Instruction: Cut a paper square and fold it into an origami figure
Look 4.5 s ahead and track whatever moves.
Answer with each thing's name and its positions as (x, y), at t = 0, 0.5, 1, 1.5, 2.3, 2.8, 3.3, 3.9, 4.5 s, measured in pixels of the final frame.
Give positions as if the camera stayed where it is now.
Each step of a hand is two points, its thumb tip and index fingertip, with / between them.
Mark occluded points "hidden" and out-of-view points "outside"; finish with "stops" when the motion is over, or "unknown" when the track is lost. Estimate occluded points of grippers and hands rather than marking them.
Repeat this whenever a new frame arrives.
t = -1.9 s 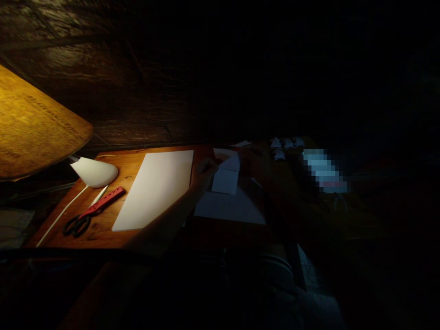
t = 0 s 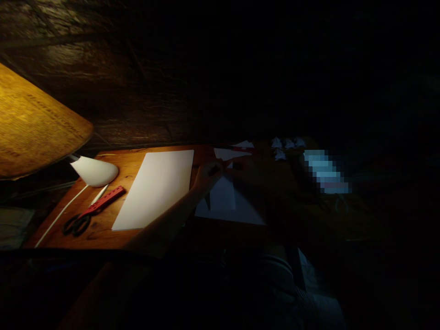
small white folding paper: (223, 188) (223, 189) (222, 189) (221, 188) (224, 183) (224, 183) (228, 176) (229, 170) (225, 171)
left hand: (223, 172)/(221, 174) (225, 173)/(224, 174) (224, 173)/(224, 173) (224, 173)/(222, 174) (223, 171)/(221, 173) (223, 171)/(221, 173) (219, 169)/(218, 171) (219, 164)/(218, 163) (221, 166)/(220, 158)
right hand: (224, 170)/(226, 171) (227, 171)/(225, 172) (227, 170)/(226, 170) (229, 167)/(232, 169) (238, 160)/(240, 162) (238, 160)/(241, 162) (242, 153)/(244, 156) (232, 157)/(240, 162) (226, 168)/(232, 169)

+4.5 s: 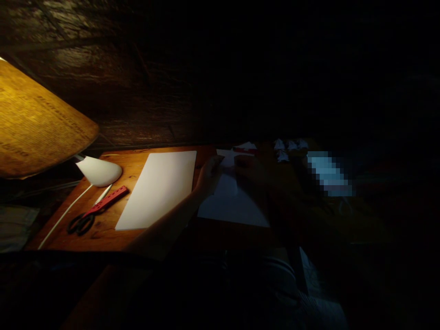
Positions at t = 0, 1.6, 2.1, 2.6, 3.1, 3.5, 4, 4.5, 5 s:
left hand: (223, 167)/(223, 159) (221, 165)/(219, 169) (216, 162)/(216, 166) (223, 165)/(221, 167) (225, 166)/(221, 166) (226, 168)/(222, 166) (220, 162)/(215, 168) (212, 155)/(208, 168) (225, 165)/(220, 166)
right hand: (229, 169)/(235, 170) (231, 169)/(229, 162) (231, 168)/(226, 166) (226, 173)/(223, 166) (230, 163)/(233, 168) (230, 166)/(231, 170) (229, 167)/(231, 171) (230, 165)/(235, 170) (230, 164)/(236, 170)

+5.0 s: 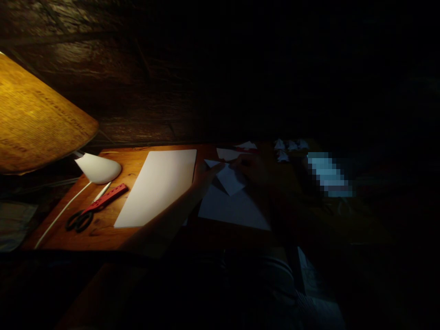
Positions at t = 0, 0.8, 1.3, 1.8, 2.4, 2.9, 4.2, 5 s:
small white folding paper: (227, 176) (229, 184) (231, 178) (229, 170) (225, 175) (225, 174) (233, 166) (228, 160)
left hand: (225, 164)/(220, 165) (226, 168)/(219, 170) (215, 160)/(209, 165) (219, 164)/(219, 155) (216, 168)/(219, 159) (222, 167)/(219, 159) (224, 172)/(221, 163) (223, 163)/(222, 164)
right hand: (230, 163)/(237, 170) (229, 169)/(231, 173) (233, 165)/(236, 168) (236, 162)/(237, 165) (226, 169)/(229, 167) (229, 163)/(236, 172) (239, 153)/(241, 153) (235, 158)/(239, 162)

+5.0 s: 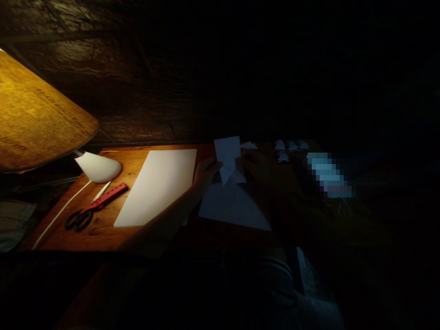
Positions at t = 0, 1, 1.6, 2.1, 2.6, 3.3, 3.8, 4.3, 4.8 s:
small white folding paper: (229, 160) (229, 161) (227, 152) (227, 155) (227, 155) (227, 153) (229, 156) stops
left hand: (223, 163)/(223, 164) (221, 160)/(219, 159) (221, 160)/(214, 160) (225, 162)/(223, 165) (226, 163)/(220, 154) (223, 164)/(220, 162) unknown
right hand: (236, 159)/(240, 162) (235, 156)/(235, 158) (234, 157)/(239, 156) (234, 161)/(239, 153) (239, 162)/(234, 161) (233, 164)/(236, 160) (229, 161)/(233, 166) (228, 165)/(230, 165) (227, 163)/(233, 167)

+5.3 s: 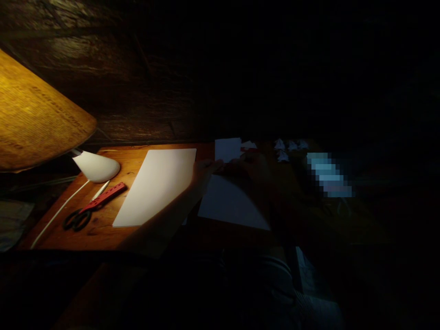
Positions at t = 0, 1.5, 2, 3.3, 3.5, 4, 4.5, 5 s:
small white folding paper: (228, 153) (228, 159) (225, 168) (227, 162) (227, 161) (226, 163) (226, 161) (226, 157)
right hand: (231, 159)/(241, 168) (234, 160)/(239, 161) (232, 166)/(237, 167) (229, 163)/(233, 158) (229, 163)/(231, 154) (228, 165)/(225, 158) (228, 163)/(229, 158) (230, 159)/(230, 159)

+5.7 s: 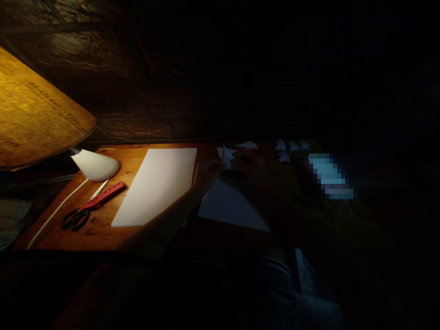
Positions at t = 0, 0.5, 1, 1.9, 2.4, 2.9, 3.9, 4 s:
small white folding paper: (228, 159) (231, 162) (233, 170) (236, 171) stops
left hand: (226, 165)/(225, 169) (230, 168)/(227, 172) (232, 170)/(230, 177) stops
right hand: (231, 160)/(231, 160) (231, 161)/(232, 161) (233, 157)/(240, 167) (232, 157)/(239, 165) (231, 160)/(240, 164) (237, 155)/(244, 165) stops

